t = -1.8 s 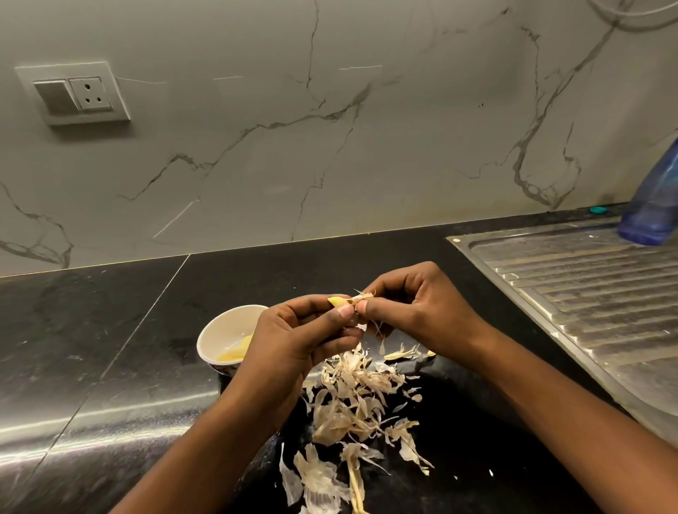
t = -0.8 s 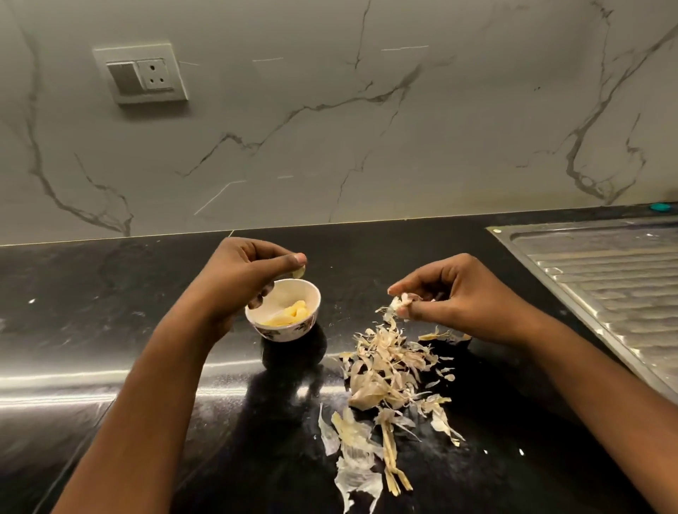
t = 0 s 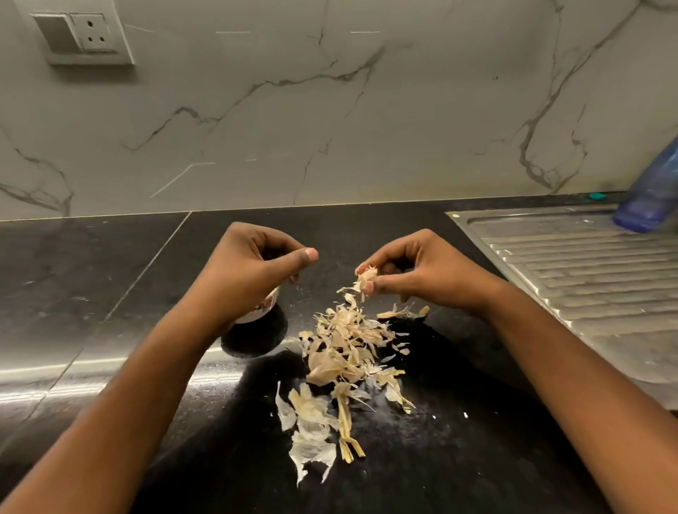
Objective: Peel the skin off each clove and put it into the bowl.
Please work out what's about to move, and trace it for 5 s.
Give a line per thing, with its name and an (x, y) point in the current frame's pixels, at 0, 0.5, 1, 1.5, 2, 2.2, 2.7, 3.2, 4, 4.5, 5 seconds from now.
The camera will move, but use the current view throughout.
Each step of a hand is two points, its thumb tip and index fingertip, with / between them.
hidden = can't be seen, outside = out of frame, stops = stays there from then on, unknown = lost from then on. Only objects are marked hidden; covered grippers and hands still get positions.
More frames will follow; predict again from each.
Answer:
small slender garlic clove: (423, 312) (423, 312) (425, 307) (369, 285) (362, 269) (359, 268) (353, 270) (352, 252) (343, 255) (339, 241) (346, 249)
left hand: (313, 253)/(310, 266) (356, 289)/(353, 295) (356, 289)/(354, 296) (372, 293)/(366, 289) (353, 279)/(356, 273) (354, 281)/(356, 269) (350, 280)/(354, 272) (338, 264)/(345, 254) (344, 267)/(344, 251) (331, 256)/(335, 237) (340, 262)/(344, 247)
right hand: (366, 286)/(361, 273) (387, 280)/(377, 269) (425, 312)/(422, 306) (376, 290)/(369, 276) (379, 270)/(368, 260) (374, 269)/(364, 262) (365, 266)/(358, 265) (367, 248)/(360, 245) (361, 250)/(354, 254) (369, 250)/(362, 249) (360, 258)/(358, 253)

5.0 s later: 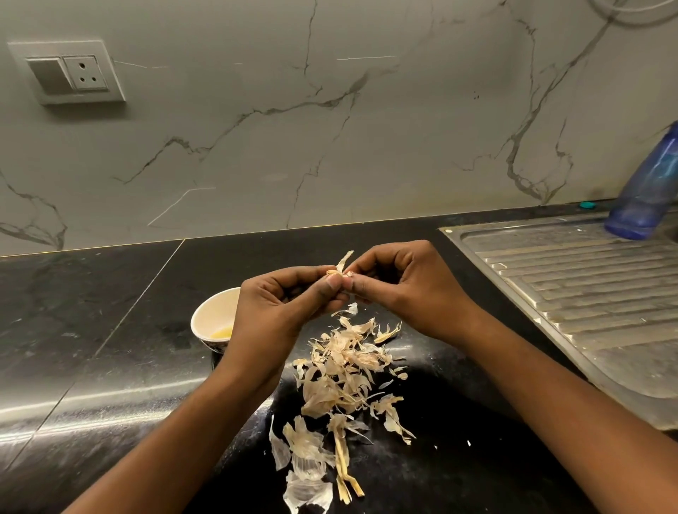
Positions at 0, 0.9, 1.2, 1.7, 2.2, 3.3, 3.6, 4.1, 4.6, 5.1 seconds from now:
small slender garlic clove: (336, 273) (330, 278) (335, 282) (334, 279) (329, 275) (340, 276) (342, 278) (341, 290) stops
left hand: (330, 287)/(334, 271) (323, 287)/(334, 279) (329, 291)/(336, 278) (327, 290)/(337, 279) (319, 287)/(332, 275) (327, 288)/(334, 282) (335, 293)/(336, 287) (331, 291)/(334, 288) stops
right hand: (351, 281)/(349, 276) (357, 281)/(350, 273) (348, 290)/(347, 285) (354, 286)/(357, 283) (354, 285)/(358, 300) (355, 286)/(344, 278) (356, 291)/(346, 280) (353, 296)/(349, 287) (346, 299)/(340, 288) (353, 293)/(343, 283)

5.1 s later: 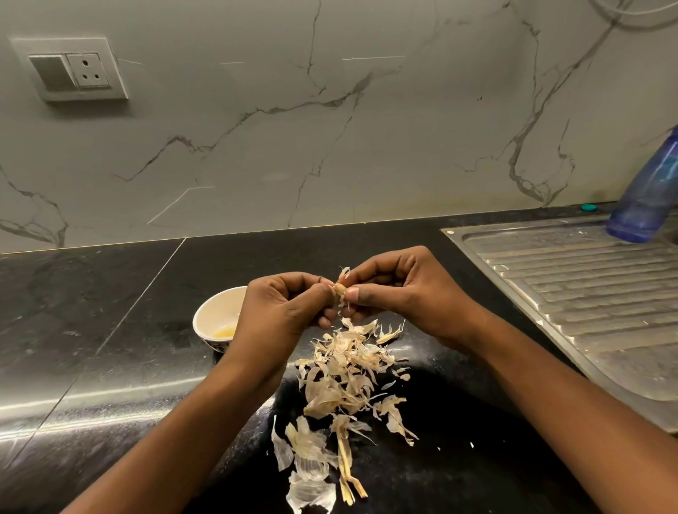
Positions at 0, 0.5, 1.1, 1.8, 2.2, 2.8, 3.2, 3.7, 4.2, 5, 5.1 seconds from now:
small slender garlic clove: (340, 289) (346, 277) (341, 287) (352, 279) (345, 288) (349, 283) (341, 296) (347, 275) (344, 282) (348, 269) (346, 271)
left hand: (327, 291)/(337, 293) (327, 289)/(340, 294) (339, 298)/(341, 297) (340, 297)/(344, 296) (327, 296)/(337, 297) (333, 293)/(340, 293) (329, 300)/(337, 304) (324, 292)/(333, 297) (331, 291)/(337, 288) stops
right hand: (356, 294)/(346, 284) (362, 282)/(348, 269) (357, 292)/(344, 280) (362, 282)/(355, 275) (360, 286)/(351, 286) (363, 283)/(357, 277) (352, 294)/(346, 283) (362, 280)/(347, 269) (358, 285)/(347, 277) (363, 275)/(346, 266) (362, 275)/(346, 268)

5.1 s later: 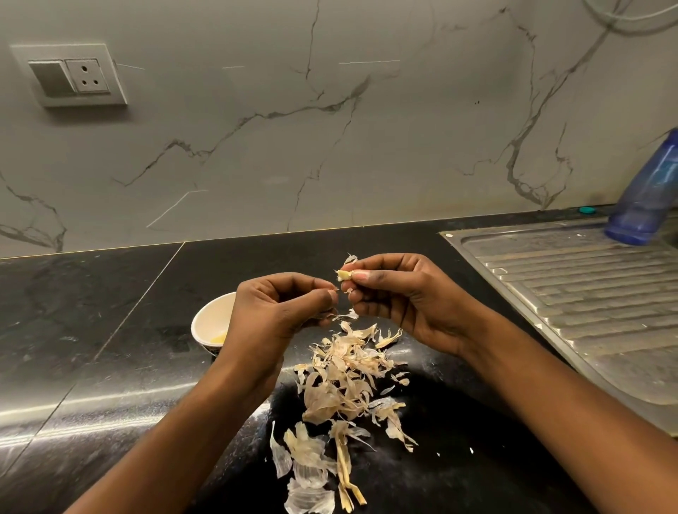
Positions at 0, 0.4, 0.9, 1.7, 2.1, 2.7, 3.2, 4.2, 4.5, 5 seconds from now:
small slender garlic clove: (344, 276) (340, 284) (333, 296) (343, 287) (349, 300) (342, 303) (341, 307) (338, 309) (336, 303) (343, 295)
left hand: (330, 299)/(333, 293) (333, 296)/(340, 294) (329, 303)/(331, 312) (312, 288)/(317, 296) (337, 304)/(340, 305) (331, 303)/(336, 307) (335, 309)/(336, 313) (333, 313)/(337, 317) (330, 305)/(337, 309) (323, 299)/(332, 306)
right hand: (361, 279)/(344, 272) (357, 287)/(340, 281) (351, 290)/(339, 285) (360, 288)/(351, 283) (361, 298)/(349, 298) (355, 298)/(343, 290) (353, 300)/(344, 294) (351, 315)/(342, 287) (348, 312)/(338, 278) (353, 303)/(341, 257)

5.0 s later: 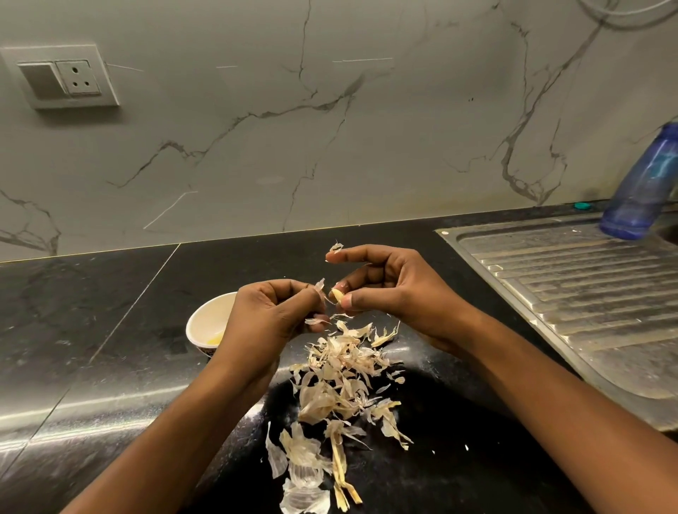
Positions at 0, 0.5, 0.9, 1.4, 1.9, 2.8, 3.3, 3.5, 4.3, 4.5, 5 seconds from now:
small slender garlic clove: (338, 295) (335, 301) (334, 297) (331, 295) (276, 298) hidden hidden hidden hidden hidden hidden
thin garlic clove with pointed tip: (382, 339) (382, 339) (382, 339) (382, 339) (382, 339) (382, 339) (382, 339) (385, 338) (355, 304) (352, 304) (340, 299)
left hand: (317, 298)/(326, 306) (322, 301)/(325, 302) (294, 281)/(301, 286) (319, 297)/(320, 296) (232, 243)/(233, 242) (308, 302)/(313, 296) (331, 306)/(329, 322) (337, 328)/(332, 326) (341, 313)/(344, 310) (339, 315)/(344, 312) (330, 308)/(338, 312)
right hand: (348, 302)/(335, 256) (344, 304)/(333, 251) (345, 302)/(338, 244) (338, 299)/(336, 239) (286, 301)/(286, 246) (379, 313)/(395, 313) (384, 344)/(382, 333) (393, 339)/(392, 334) (368, 307)/(359, 296) (364, 309)/(357, 298) (356, 309)/(347, 295)

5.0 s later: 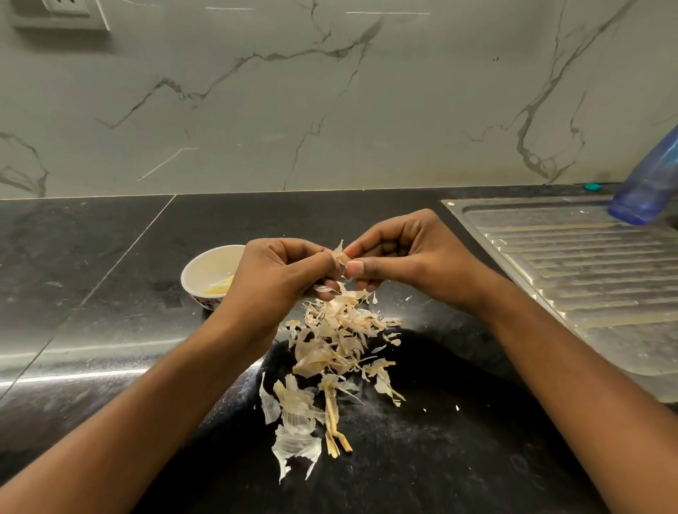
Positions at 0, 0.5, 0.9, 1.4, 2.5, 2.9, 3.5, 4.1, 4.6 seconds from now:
thin garlic clove with pointed tip: (342, 258) (368, 224) (351, 259) (340, 258) (335, 250) (338, 247) (335, 252) (330, 249) (329, 251)
left hand: (332, 265)/(340, 270) (320, 265)/(325, 274) (335, 266)/(339, 266) (334, 264)/(338, 263) (323, 257)/(330, 258) (325, 262)/(330, 260) (325, 254)/(328, 256) (325, 252)/(328, 253) (318, 256)/(325, 261)
right hand: (359, 268)/(350, 254) (377, 234)/(365, 228) (361, 266)/(354, 254) (351, 268)/(346, 252) (348, 265)/(340, 252) (353, 258)/(339, 251) (352, 259)/(342, 249) (349, 257)/(338, 246) (348, 260)/(336, 251)

